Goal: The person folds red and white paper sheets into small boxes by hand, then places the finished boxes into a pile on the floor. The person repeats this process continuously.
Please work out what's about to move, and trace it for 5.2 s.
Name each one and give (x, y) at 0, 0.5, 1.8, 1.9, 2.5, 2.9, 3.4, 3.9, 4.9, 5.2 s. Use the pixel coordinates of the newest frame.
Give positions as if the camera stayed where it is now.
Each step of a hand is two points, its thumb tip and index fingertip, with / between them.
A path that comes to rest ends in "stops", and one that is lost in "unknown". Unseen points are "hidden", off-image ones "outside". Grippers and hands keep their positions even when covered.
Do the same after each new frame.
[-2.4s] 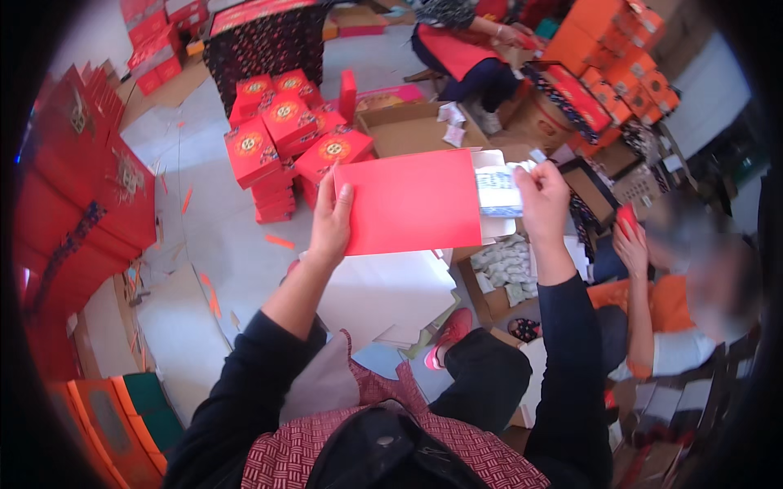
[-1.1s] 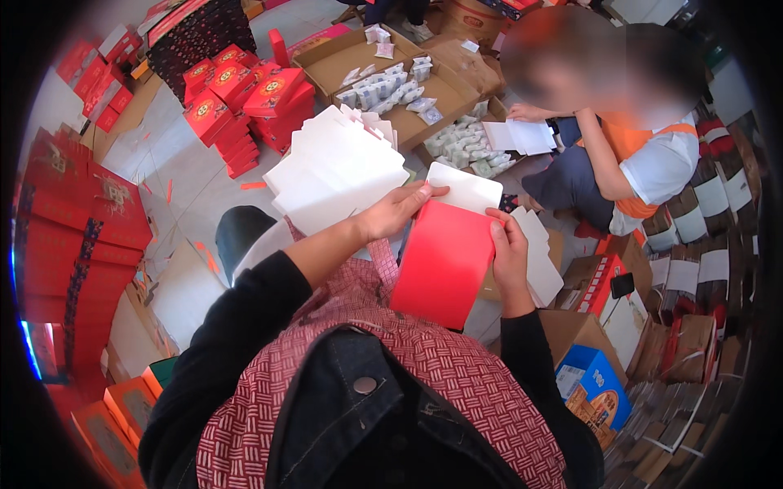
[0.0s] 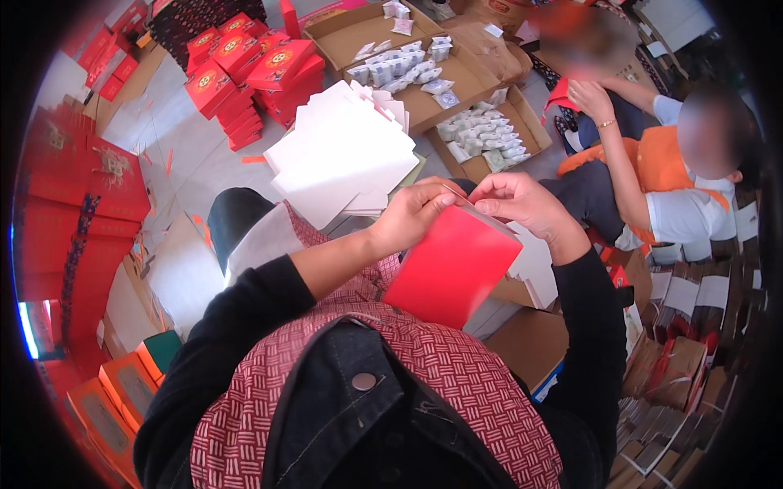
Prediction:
red paper box with gold emblem: (453, 263) (446, 261) (443, 266) (443, 264) (439, 268) (429, 270) (367, 92) (222, 61) (213, 52) (211, 50)
left hand: (451, 197)/(460, 203) (448, 204)/(448, 182) (453, 220)/(451, 202) (451, 219)/(449, 201) (458, 226)/(455, 205) (448, 217)/(445, 201) (323, 116)/(348, 118) (232, 83)/(232, 85) (233, 195)/(232, 199) (245, 191)/(241, 200)
right hand: (479, 206)/(473, 202) (479, 209)/(471, 193) (524, 230)/(513, 217) (519, 230)/(510, 219) (510, 243)/(508, 228) (495, 240)/(507, 210) (402, 144)/(403, 125) (339, 127)/(343, 121) (326, 231)/(332, 219) (317, 224)/(319, 219)

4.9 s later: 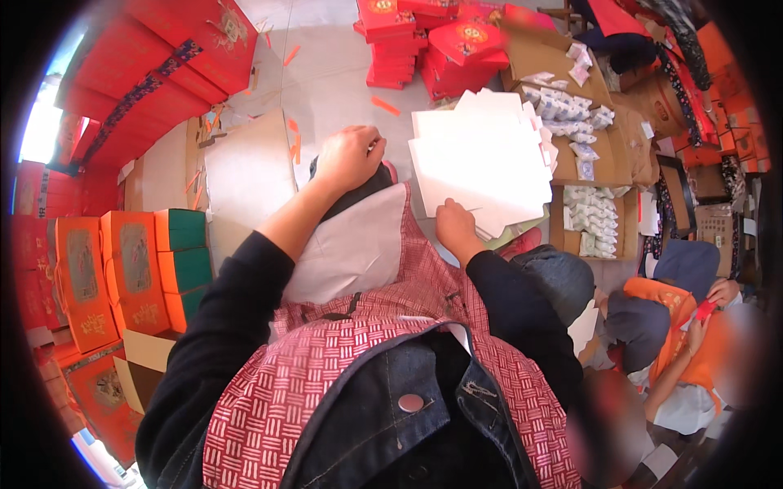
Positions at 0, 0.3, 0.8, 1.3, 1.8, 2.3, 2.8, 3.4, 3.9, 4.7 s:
red and white folding paper box: (481, 161) (480, 158) (500, 135) (597, 199) (524, 213) (526, 123) (525, 203) (525, 209) (523, 298) (536, 309)
left hand: (379, 141)/(372, 143) (392, 145)/(380, 150) (424, 136)/(420, 126) (616, 227)/(665, 122) (560, 260)/(567, 214) (475, 135)/(488, 89) (544, 228)/(553, 209) (542, 249)/(547, 234) (540, 269)/(539, 252) (549, 284)/(555, 270)
right hand: (430, 222)/(441, 215) (424, 211)/(428, 207) (560, 168)/(564, 171) (684, 258)/(689, 222) (610, 265)/(619, 245) (651, 247)/(638, 236) (590, 247)/(592, 224) (548, 249)/(558, 209) (566, 278)/(551, 251) (577, 276)/(569, 242)

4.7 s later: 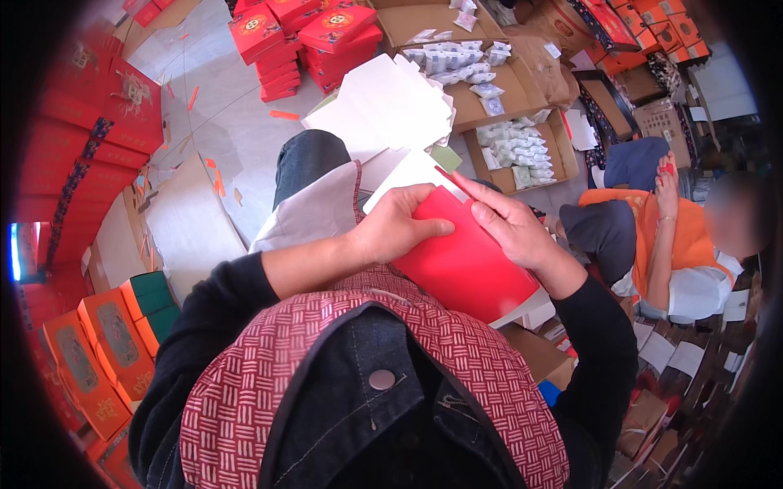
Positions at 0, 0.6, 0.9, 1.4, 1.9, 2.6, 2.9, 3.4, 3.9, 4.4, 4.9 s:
red and white folding paper box: (462, 254) (456, 258) (450, 253) (456, 222) (497, 175) (492, 170) (492, 171) (494, 170) (493, 170) stops
left hand: (450, 225)/(455, 209) (442, 213)/(446, 208) (441, 201)/(446, 202) (465, 152)/(462, 148) (485, 219)/(489, 219) (481, 210)/(487, 212) (484, 213)/(483, 224) (485, 213)/(483, 225) (484, 216)/(482, 227) (492, 220)/(493, 232) (490, 224)/(490, 238)
right hand: (475, 208)/(458, 177) (468, 221)/(453, 187) (481, 230)/(460, 198) (500, 251)/(510, 182) (512, 210)/(528, 189) (516, 210)/(515, 195) (518, 211)/(509, 195) (521, 210)/(513, 193) (519, 210)/(512, 193) (509, 221)/(514, 201) (497, 220)/(509, 203)

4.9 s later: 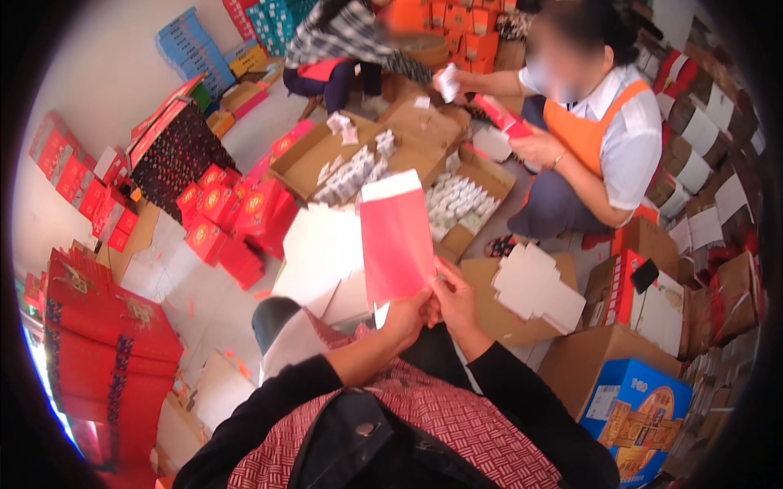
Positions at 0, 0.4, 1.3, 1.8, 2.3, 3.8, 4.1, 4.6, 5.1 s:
red and white folding paper box: (396, 244) (410, 290) (415, 306) (416, 310) (415, 316) (412, 323) (377, 329) (280, 255) (264, 254)
left hand: (428, 286)/(436, 296) (373, 264)/(347, 233) (378, 247)/(391, 242) (384, 251)/(391, 248) (388, 265)/(381, 248) (377, 273)/(376, 267) (379, 287)/(382, 245) (247, 247)/(242, 239) (228, 253)/(225, 250)
right hand: (434, 279)/(438, 258) (443, 328)/(456, 290) (454, 250)/(444, 247) (454, 220)/(450, 223) (416, 251)/(403, 243) (441, 276)/(438, 263) (386, 277)/(381, 264) (377, 193)/(382, 198) (371, 202)/(379, 201)

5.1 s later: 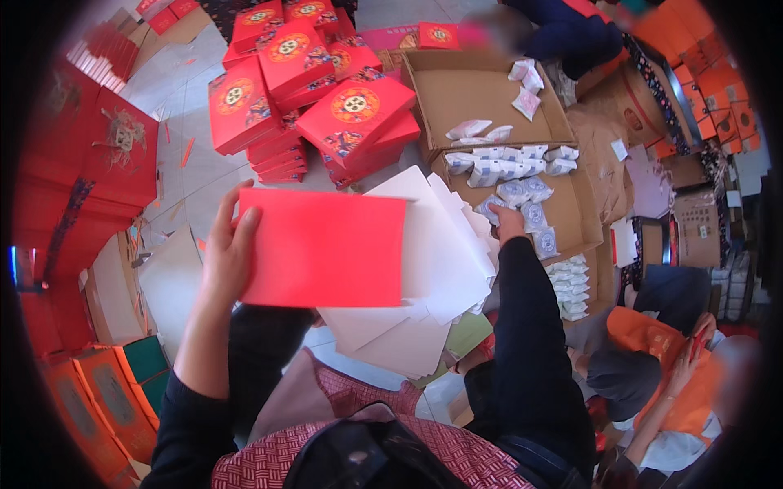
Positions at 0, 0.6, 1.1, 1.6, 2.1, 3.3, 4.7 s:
red and white folding paper box: (324, 247) (456, 275) outside (471, 479) (473, 468) (466, 475) outside
white and blue packet: (492, 209) outside hidden hidden hidden hidden hidden
left hand: (256, 209)/(253, 184) (323, 243)/(360, 220) outside (477, 481)/(506, 447) (503, 451)/(514, 438) (489, 457)/(500, 445) outside

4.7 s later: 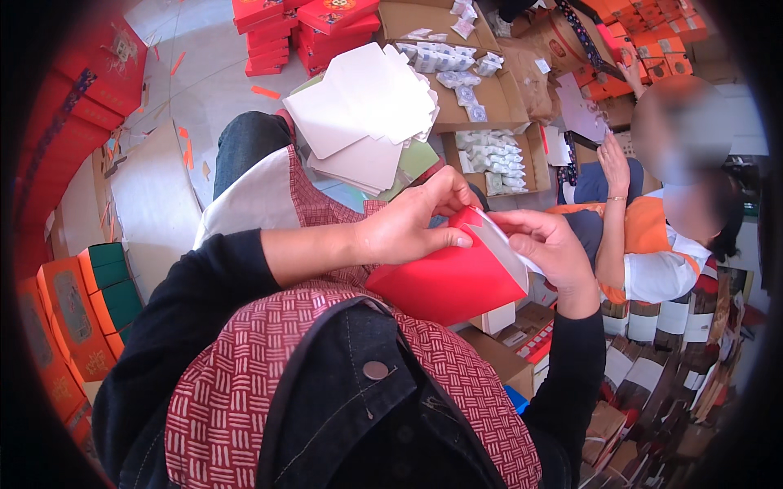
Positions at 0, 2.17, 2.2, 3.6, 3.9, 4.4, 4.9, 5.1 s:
red and white folding paper box: (453, 275) (448, 277) (449, 277) outside outside outside stops
flat red and white box sheet: (357, 100) (357, 100) (357, 100) (357, 100) (357, 100) (357, 100) (374, 90) (353, 57)
left hand: (467, 238)/(465, 203) (467, 241)/(476, 211) (467, 238)/(476, 212) outside (263, 2)/(257, 9) (270, 135)/(265, 131) (271, 128)/(268, 122) (283, 79)/(262, 46)
right hand: (509, 239)/(493, 214) (511, 265)/(500, 253) (510, 265)/(499, 254) (370, 131)/(369, 129) (375, 142)/(374, 138) (316, 148)/(328, 140) (363, 114)/(365, 107) (397, 74)/(398, 69)

